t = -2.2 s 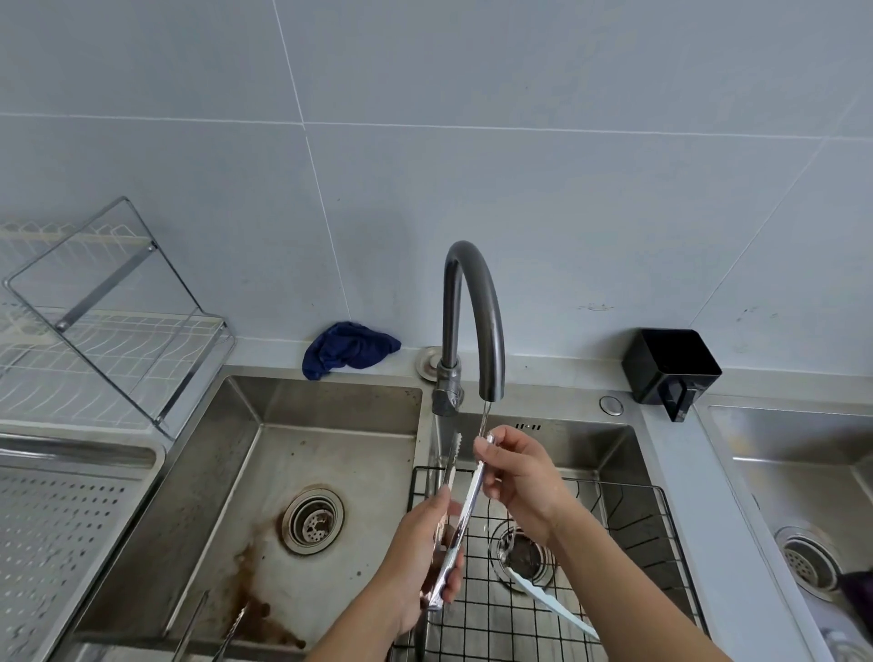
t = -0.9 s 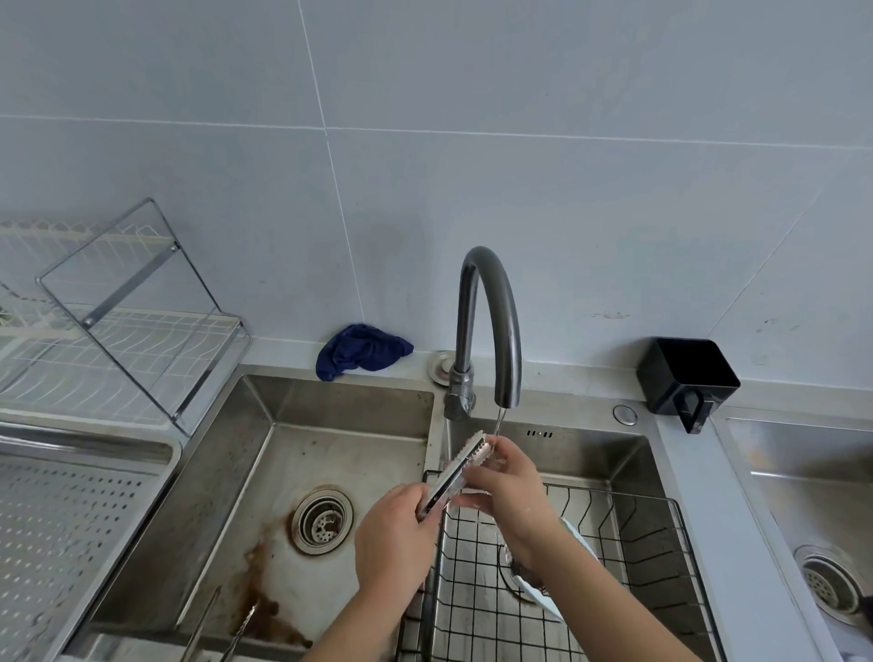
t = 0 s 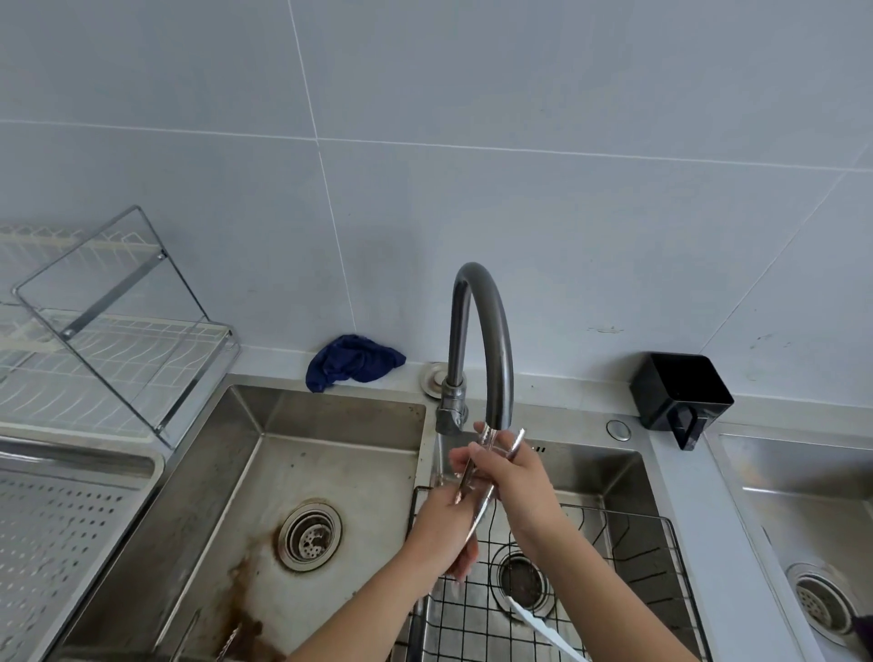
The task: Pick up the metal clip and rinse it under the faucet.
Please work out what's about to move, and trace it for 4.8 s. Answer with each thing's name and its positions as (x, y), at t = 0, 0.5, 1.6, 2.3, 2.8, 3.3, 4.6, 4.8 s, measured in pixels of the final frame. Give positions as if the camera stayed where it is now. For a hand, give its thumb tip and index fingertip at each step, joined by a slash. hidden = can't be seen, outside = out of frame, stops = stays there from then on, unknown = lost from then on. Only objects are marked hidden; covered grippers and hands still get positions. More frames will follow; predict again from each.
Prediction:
metal tongs: (482, 489) (482, 476) (434, 498) (471, 519) (485, 500) (528, 588) (576, 637) (576, 637)
metal tongs: (205, 642) (205, 642) (205, 642) (205, 642) (205, 642) (205, 642) outside outside
left hand: (481, 486)/(489, 515) (456, 483)/(479, 532) (430, 623)/(434, 621) (431, 622)/(428, 628) (434, 619)/(430, 626) (441, 609)/(452, 596) (260, 658)/(235, 637) (352, 606)/(315, 565)
right hand: (473, 447)/(469, 443) (468, 430)/(474, 443) (430, 477)/(460, 453) (442, 451)/(458, 459) (484, 433)/(492, 447) (510, 589)/(553, 543) (464, 584)/(475, 550) (439, 552)/(437, 548)

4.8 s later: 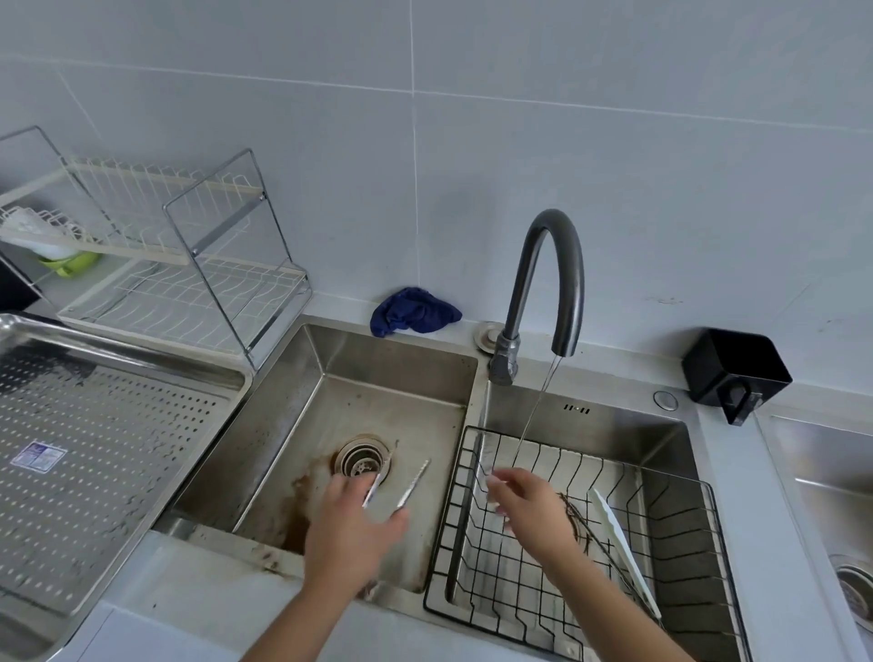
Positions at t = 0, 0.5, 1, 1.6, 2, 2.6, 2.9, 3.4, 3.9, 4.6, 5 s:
metal tongs: (382, 508) (486, 450) (495, 452) (507, 453) (502, 454) (502, 445) (506, 448) (499, 431) (494, 460) (505, 452) (524, 447)
left hand: (410, 506)/(380, 471) (483, 471)/(472, 443) (484, 480)/(482, 442) (490, 478)/(491, 441) (482, 478)/(483, 444) (482, 470)/(482, 432) (485, 480)/(485, 437) (489, 472)/(484, 482) (490, 459)/(505, 463) (498, 425)/(517, 454) (517, 409)/(538, 456)
right hand: (488, 476)/(486, 474) (499, 436)/(494, 438) (516, 421)/(501, 428) (525, 426)/(516, 424) (518, 421)/(506, 426) (519, 419)/(505, 427) (525, 422)/(510, 421) (510, 420)/(510, 418) (530, 402)/(519, 406) (516, 409)/(519, 420) (526, 404)/(526, 430)

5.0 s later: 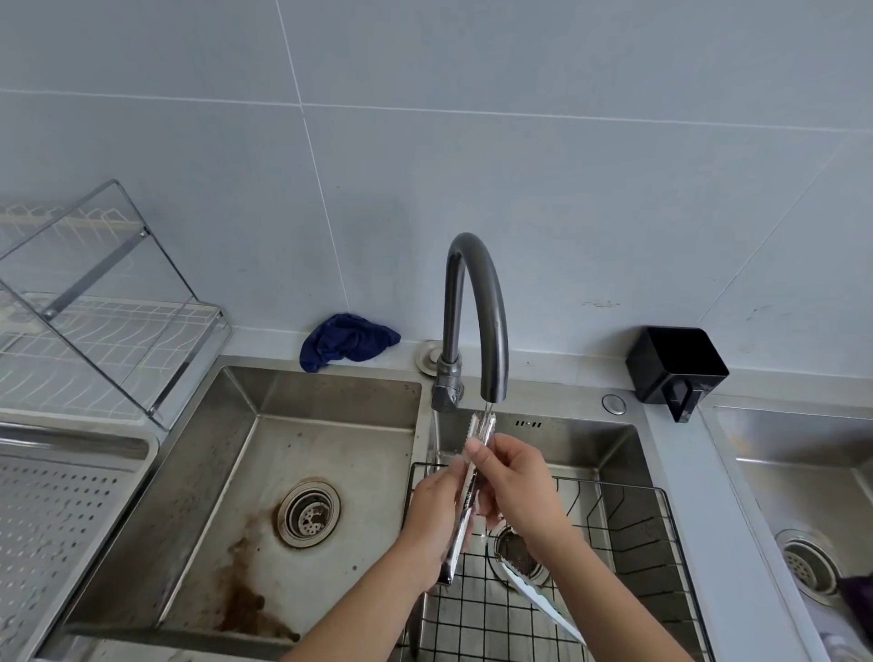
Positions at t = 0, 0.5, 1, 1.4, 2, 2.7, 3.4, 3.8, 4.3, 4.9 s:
metal tongs: (467, 497) (448, 503) (452, 487) (447, 480) (439, 508) (452, 468) (456, 468) (452, 475) (472, 469) (486, 517)
left hand: (458, 449)/(486, 497) (472, 481)/(468, 519) (470, 491)/(464, 523) (463, 483)/(464, 483) (452, 480)/(452, 501) (457, 487)/(443, 488) (478, 473)/(483, 465) (474, 443)/(486, 454) (482, 467)/(506, 457) (472, 450)/(475, 458)
right hand: (466, 444)/(470, 473) (473, 431)/(462, 447) (473, 440)/(466, 462) (469, 441)/(459, 456) (478, 418)/(462, 435) (484, 423)/(474, 446) (463, 422)/(463, 444) (474, 411)/(462, 420) (483, 478)/(468, 478) (498, 523)/(479, 502)

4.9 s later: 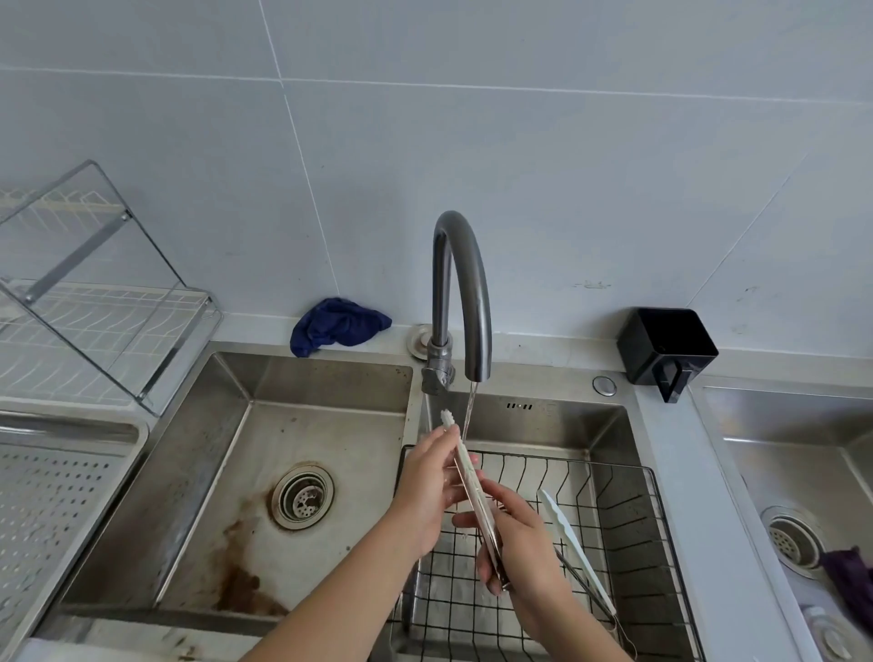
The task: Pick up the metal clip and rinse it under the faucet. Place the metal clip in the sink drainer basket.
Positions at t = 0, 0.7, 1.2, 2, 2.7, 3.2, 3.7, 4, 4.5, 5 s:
metal tongs: (475, 497) (476, 488) (459, 435) (439, 419) (446, 422) (420, 413) (510, 515) (486, 551) (491, 591) (491, 591)
left hand: (460, 432)/(463, 439) (458, 448)/(468, 447) (433, 370)/(461, 396) (441, 391)/(430, 382) (441, 371)/(450, 378) (434, 383)/(444, 389) (426, 443)/(433, 433) (443, 527)/(430, 469) (430, 542)/(422, 482) (423, 547)/(410, 479)
right hand: (486, 502)/(468, 482) (482, 514)/(485, 488) (452, 477)/(461, 466) (447, 445)/(452, 442) (447, 454)/(450, 436) (423, 437)/(420, 400) (499, 532)/(512, 511) (485, 568)/(508, 531) (500, 579)/(504, 558) (442, 384)/(454, 396)

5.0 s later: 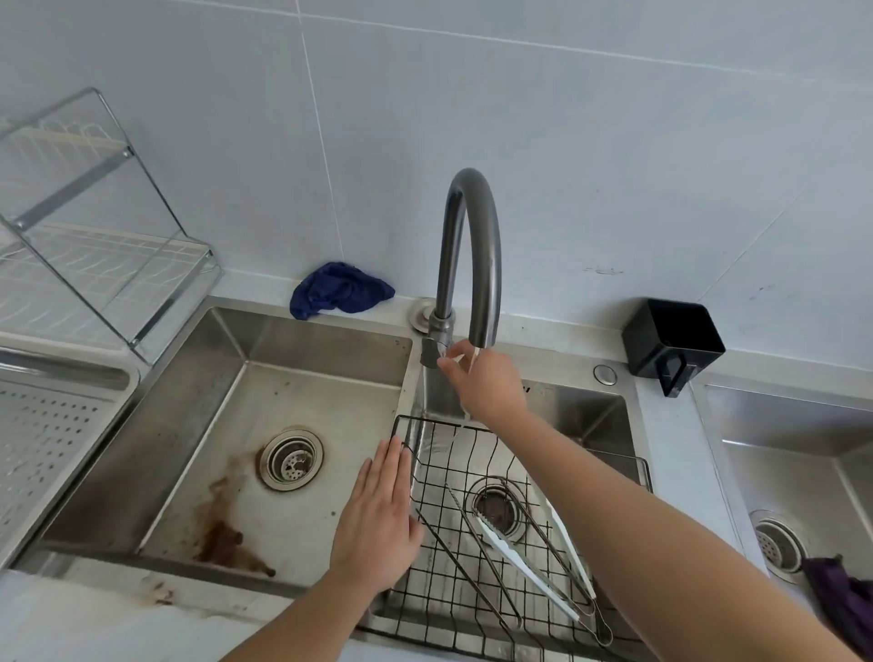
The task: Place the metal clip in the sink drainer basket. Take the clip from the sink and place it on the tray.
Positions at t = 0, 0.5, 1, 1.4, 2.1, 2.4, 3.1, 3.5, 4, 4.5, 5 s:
metal tongs: (543, 553) (543, 553) (543, 553) (543, 553) (543, 553) (548, 538) (485, 484) (346, 475) (0, 540) outside outside
metal tongs: (476, 566) (476, 566) (476, 566) (476, 566) (470, 560) (459, 535) (389, 500) (218, 525) outside outside outside
left hand: (408, 516)/(401, 448) (411, 513)/(400, 450) (413, 517)/(402, 450) (448, 548)/(442, 563) (449, 547)/(446, 556) (441, 521)/(432, 522) (359, 482)/(353, 475) (183, 507)/(175, 504) outside outside outside
right hand: (442, 356)/(453, 370) (431, 326)/(431, 339) (479, 410)/(476, 404) (542, 487)/(538, 493) (576, 557)/(564, 555) (572, 533)/(571, 541) (506, 481)/(510, 495) (368, 475)/(373, 487) (47, 530)/(56, 544) outside outside

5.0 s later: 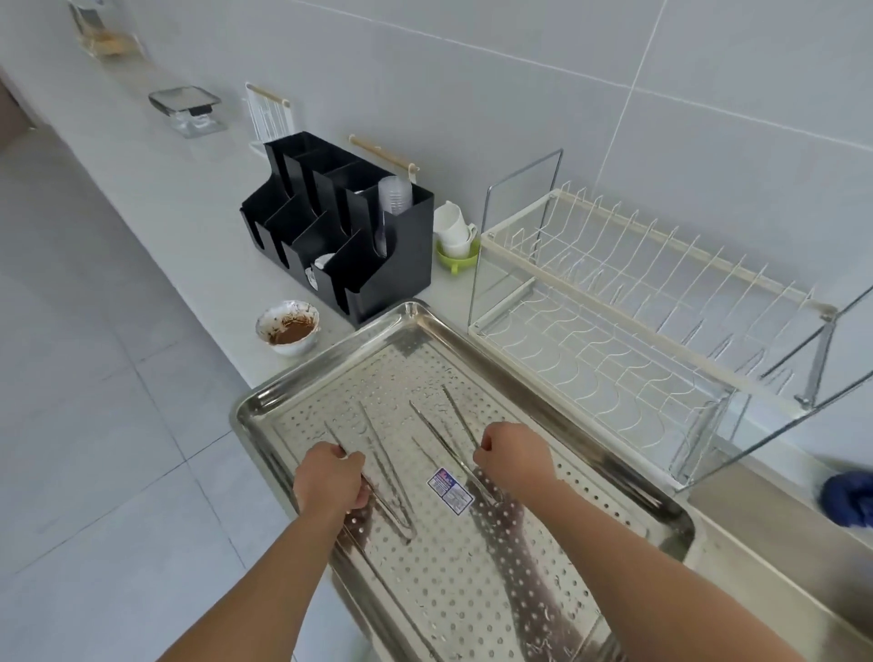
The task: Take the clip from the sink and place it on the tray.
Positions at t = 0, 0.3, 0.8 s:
metal tongs: (461, 448) (435, 432) (431, 429)
metal tongs: (377, 475) (362, 452) (371, 452)
left hand: (350, 460)/(348, 460) (344, 440)/(341, 445) (355, 436)/(343, 426)
right hand: (487, 453)/(491, 463) (460, 443)/(463, 453) (454, 436)/(456, 446)

